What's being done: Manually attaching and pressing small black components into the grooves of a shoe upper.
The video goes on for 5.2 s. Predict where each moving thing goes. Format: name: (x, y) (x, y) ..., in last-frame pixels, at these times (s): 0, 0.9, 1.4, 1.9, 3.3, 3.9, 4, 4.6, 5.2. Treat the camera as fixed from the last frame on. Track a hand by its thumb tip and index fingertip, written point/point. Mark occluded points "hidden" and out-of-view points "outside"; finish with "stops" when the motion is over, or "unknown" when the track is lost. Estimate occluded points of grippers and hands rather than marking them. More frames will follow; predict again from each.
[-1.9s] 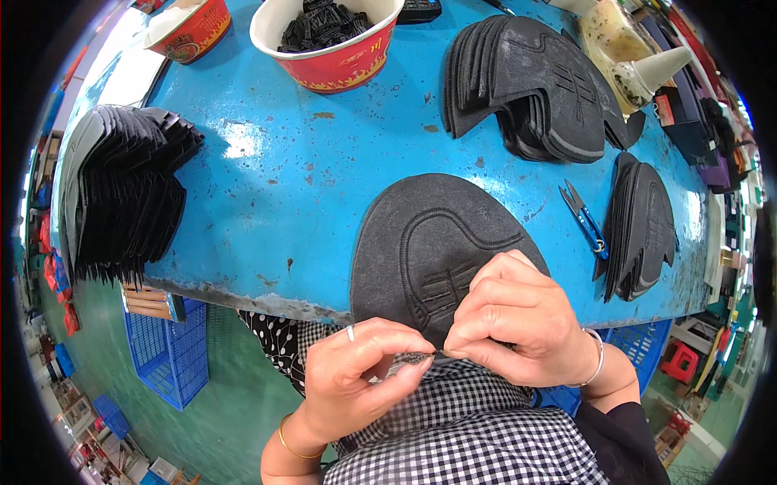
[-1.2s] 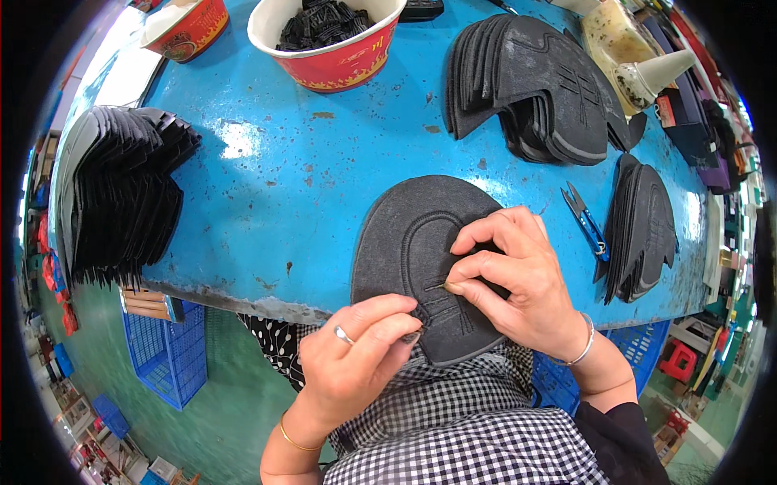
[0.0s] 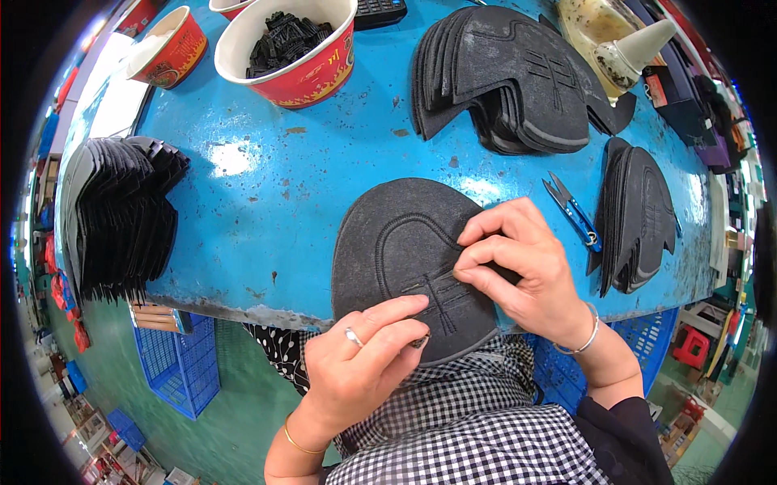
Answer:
black embossed shoe upper: (413, 263) (413, 263) (413, 263) (413, 263) (536, 54) (539, 63) stops
black embossed shoe upper: (645, 213) (645, 213) (645, 213) (645, 213) (645, 213) (634, 210) (635, 206) (535, 247) (437, 259)
bunch of small black strips: (419, 342) (426, 339) hidden hidden (311, 303) (312, 304) (311, 304) (299, 319) (428, 375)
left hand: (411, 337)/(417, 327) (411, 331)/(419, 327) (413, 328)/(422, 320) (413, 336)/(417, 336) (331, 271)/(336, 273) (333, 276)/(334, 278) (328, 274)/(333, 279) (322, 288)/(326, 288) (439, 376)/(436, 364)
right hand: (464, 273)/(471, 265) (475, 275)/(484, 260) (463, 277)/(482, 269) (466, 291)/(487, 275) (581, 71)/(583, 57) (640, 215)/(659, 179) (643, 211)/(663, 182) (587, 213)/(595, 180) (451, 386)/(451, 374)

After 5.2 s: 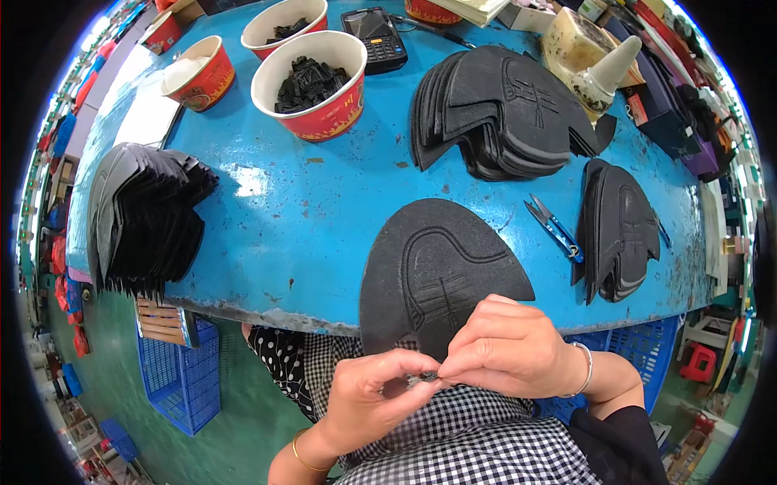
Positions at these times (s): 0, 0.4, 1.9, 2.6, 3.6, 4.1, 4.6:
bunch of small black strips: (426, 376) (392, 347) (413, 361) (449, 338) (406, 335) (448, 349) (433, 374)
left hand: (437, 381)/(434, 368) (403, 344)/(399, 338) (426, 362)/(424, 347) (429, 338)/(438, 329) (396, 334)/(421, 336) (375, 341)/(390, 354) (430, 384)/(438, 355)
right hand: (448, 384)/(446, 370) (458, 309)/(464, 301) (454, 353)/(456, 340) (469, 284)/(474, 279) (431, 351)/(434, 331) (442, 359)/(437, 345) (446, 378)/(419, 371)

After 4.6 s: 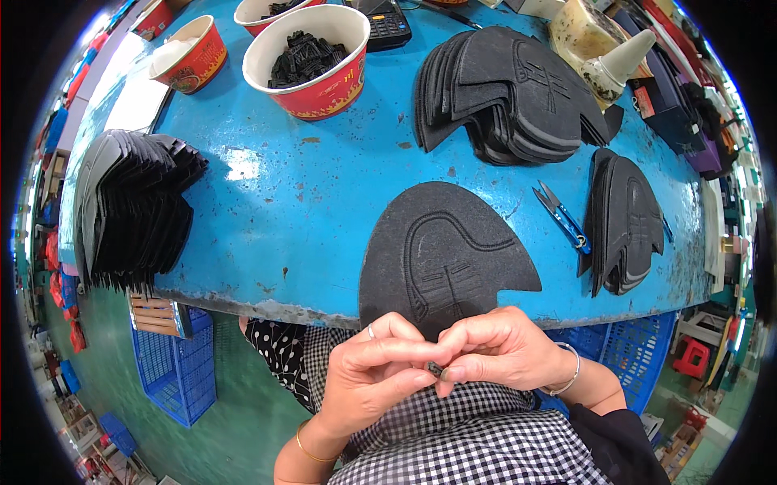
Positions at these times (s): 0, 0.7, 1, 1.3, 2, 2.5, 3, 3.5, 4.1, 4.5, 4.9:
bunch of small black strips: (436, 369) (433, 360) (437, 360) (421, 354) hidden hidden (453, 358) (443, 340) (449, 350) (453, 357) (457, 363)
left hand: (432, 378)/(442, 349) (434, 364)/(429, 353) (435, 368)/(433, 353) (422, 358)/(424, 349) (410, 334)/(419, 326) (409, 336)/(414, 325) (444, 362)/(446, 353) (434, 337)/(439, 328) (437, 327)/(449, 319) (445, 355)/(450, 342) (451, 369)/(450, 356)
right hand: (450, 373)/(422, 365) (445, 366)/(441, 350) (448, 360)/(441, 346) (450, 355)/(448, 341) (454, 292)/(459, 286) (466, 290)/(474, 280) (463, 361)/(462, 349) (486, 283)/(490, 277) (482, 282)/(488, 276) (489, 312)/(495, 302) (466, 367)/(468, 356)

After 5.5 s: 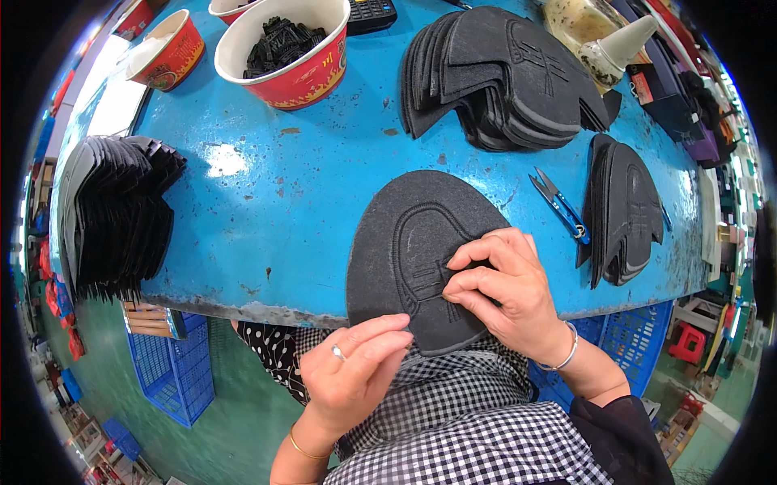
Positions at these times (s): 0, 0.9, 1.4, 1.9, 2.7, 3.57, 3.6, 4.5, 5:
left hand: (401, 338)/(400, 335) (443, 371)/(446, 358) (442, 370)/(447, 362) (433, 342)/(441, 332) (411, 345)/(419, 343) (404, 342)/(412, 335) (404, 342)/(412, 335) (401, 335)/(406, 332) (397, 335)/(403, 330)
right hand: (452, 299)/(456, 289) (458, 378)/(459, 363) (461, 372)/(461, 360) (485, 288)/(489, 284) (483, 287)/(492, 278) (438, 298)/(447, 291) (438, 298)/(446, 291) (451, 294)/(462, 282) (458, 327)/(457, 309)

